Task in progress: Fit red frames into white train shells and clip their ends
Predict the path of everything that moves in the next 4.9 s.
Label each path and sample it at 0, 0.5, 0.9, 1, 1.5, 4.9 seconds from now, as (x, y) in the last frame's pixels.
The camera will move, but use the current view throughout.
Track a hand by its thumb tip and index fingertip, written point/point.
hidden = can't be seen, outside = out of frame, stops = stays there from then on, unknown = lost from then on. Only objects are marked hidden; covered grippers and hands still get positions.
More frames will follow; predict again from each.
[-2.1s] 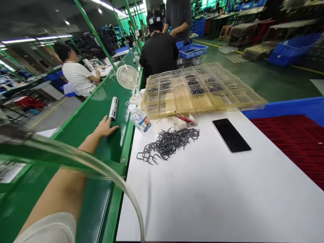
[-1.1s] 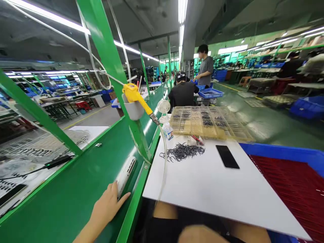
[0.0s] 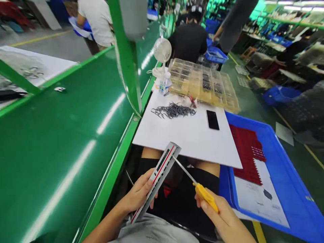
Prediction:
white model train shell: (156, 181) (153, 173) (153, 172) (154, 172) (149, 167) (162, 186)
yellow air blow gun: (179, 146) (194, 200) (196, 203) (184, 221) (183, 222) (138, 13)
left hand: (152, 180)/(160, 178) (150, 173)/(156, 174) (152, 173)/(157, 173) (152, 173)/(157, 173) (148, 171)/(154, 170) (156, 191)/(155, 184)

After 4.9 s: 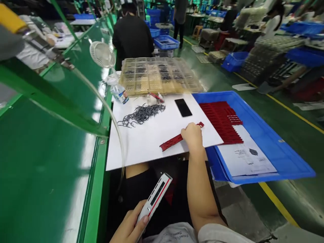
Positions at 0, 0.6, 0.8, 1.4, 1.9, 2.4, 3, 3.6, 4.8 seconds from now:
white model train shell: (150, 206) (149, 200) (149, 203) (156, 191) (166, 137) (166, 134) (166, 135) (166, 137) (164, 138)
red plastic frame: (181, 137) (182, 136) (180, 137) (170, 143) (180, 140) (181, 138) (181, 139) hidden hidden
left hand: (146, 214)/(149, 202) (145, 205)/(147, 197) (145, 206)/(146, 198) (160, 195)/(155, 183) (175, 141)/(165, 133) (174, 138)/(168, 129) (174, 138)/(170, 130) (175, 140)/(170, 133) (180, 141)/(176, 133)
right hand: (186, 130)/(185, 130) (181, 127)/(183, 129) (182, 136)/(179, 133) (180, 140)/(179, 134) (193, 137)/(192, 131) stops

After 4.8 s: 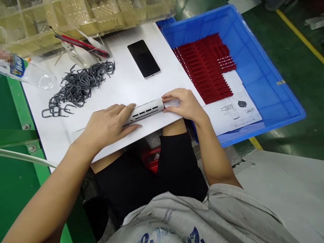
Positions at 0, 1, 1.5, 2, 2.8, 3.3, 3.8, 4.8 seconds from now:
white model train shell: (124, 118) (121, 117) (123, 116) (123, 117) (122, 118) (118, 122) (119, 137) (129, 185)
left hand: (139, 122)/(135, 108) (143, 116)/(144, 105) (145, 115)/(146, 104) (147, 116)/(144, 104) (154, 113)/(148, 109) (94, 153)/(55, 146) (102, 158)/(62, 148) (85, 197)/(79, 185)
right hand: (163, 111)/(160, 100) (167, 111)/(163, 98) (168, 111)/(165, 99) (168, 111)/(163, 96) (165, 112)/(159, 95) (151, 122)/(165, 108) (144, 135)/(150, 127) (173, 176)/(150, 160)

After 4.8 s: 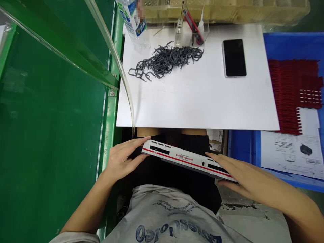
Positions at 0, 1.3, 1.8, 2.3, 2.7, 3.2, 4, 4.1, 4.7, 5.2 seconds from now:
white model train shell: (186, 161) (175, 159) (159, 162) (156, 168) (157, 153) (155, 145) (160, 155) (161, 156) (164, 162) (163, 160)
dark gray U-shaped clip: hidden hidden hidden hidden hidden (172, 91) (179, 101) (179, 100) (171, 145) (171, 147)
left hand: (147, 150)/(151, 138) (143, 168)/(140, 149) (172, 170)/(163, 163) (147, 191)/(163, 188) (154, 184)/(158, 175) (152, 170)/(160, 163) unknown
right hand: (220, 176)/(207, 151) (204, 172)/(207, 150) (181, 163)/(181, 165) (179, 136)/(170, 116) (149, 81)/(151, 79) (174, 91)/(173, 95) (181, 102)/(175, 102) (181, 104)/(175, 102) (177, 147)/(163, 139) (178, 152)/(166, 141)

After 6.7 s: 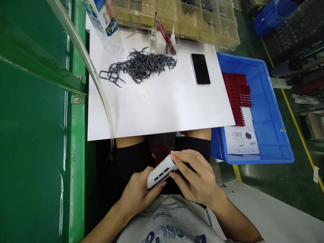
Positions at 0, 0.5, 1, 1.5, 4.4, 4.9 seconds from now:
white model train shell: (162, 172) (165, 174) (137, 183) (109, 178) hidden hidden
right hand: (175, 172)/(171, 157) (169, 174)/(173, 156) (191, 159)/(184, 157) (126, 104)/(129, 103) unknown

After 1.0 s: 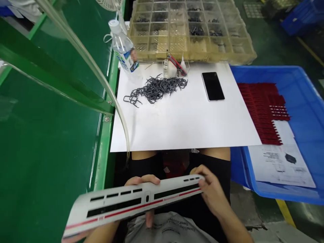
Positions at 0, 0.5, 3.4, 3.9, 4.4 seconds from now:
white model train shell: (144, 199) (120, 190) hidden hidden (158, 200)
right hand: (199, 182)/(194, 179) (140, 123)/(142, 122) unknown

